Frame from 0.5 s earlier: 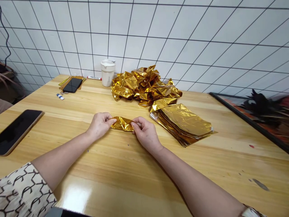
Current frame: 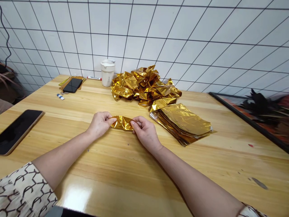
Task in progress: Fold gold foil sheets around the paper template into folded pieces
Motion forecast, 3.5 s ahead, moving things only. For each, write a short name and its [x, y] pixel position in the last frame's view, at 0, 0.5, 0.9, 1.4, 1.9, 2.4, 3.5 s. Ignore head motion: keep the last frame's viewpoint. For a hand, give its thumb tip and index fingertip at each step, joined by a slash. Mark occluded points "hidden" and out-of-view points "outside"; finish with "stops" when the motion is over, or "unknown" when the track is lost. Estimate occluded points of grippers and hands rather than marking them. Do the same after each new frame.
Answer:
folded gold foil piece: [122, 123] [123, 123] [122, 123] [124, 121] [121, 118] [122, 114] hidden
left hand: [115, 119]/[111, 124] [117, 119]/[112, 124] [118, 120]/[112, 124] [119, 115]/[116, 120] [114, 112]/[112, 117] [112, 105]/[110, 116] [113, 107]/[112, 117]
right hand: [130, 121]/[131, 125] [131, 121]/[131, 123] [130, 121]/[132, 124] [131, 116]/[133, 121] [132, 124]/[128, 121] [134, 121]/[132, 121] [170, 111]/[171, 111]

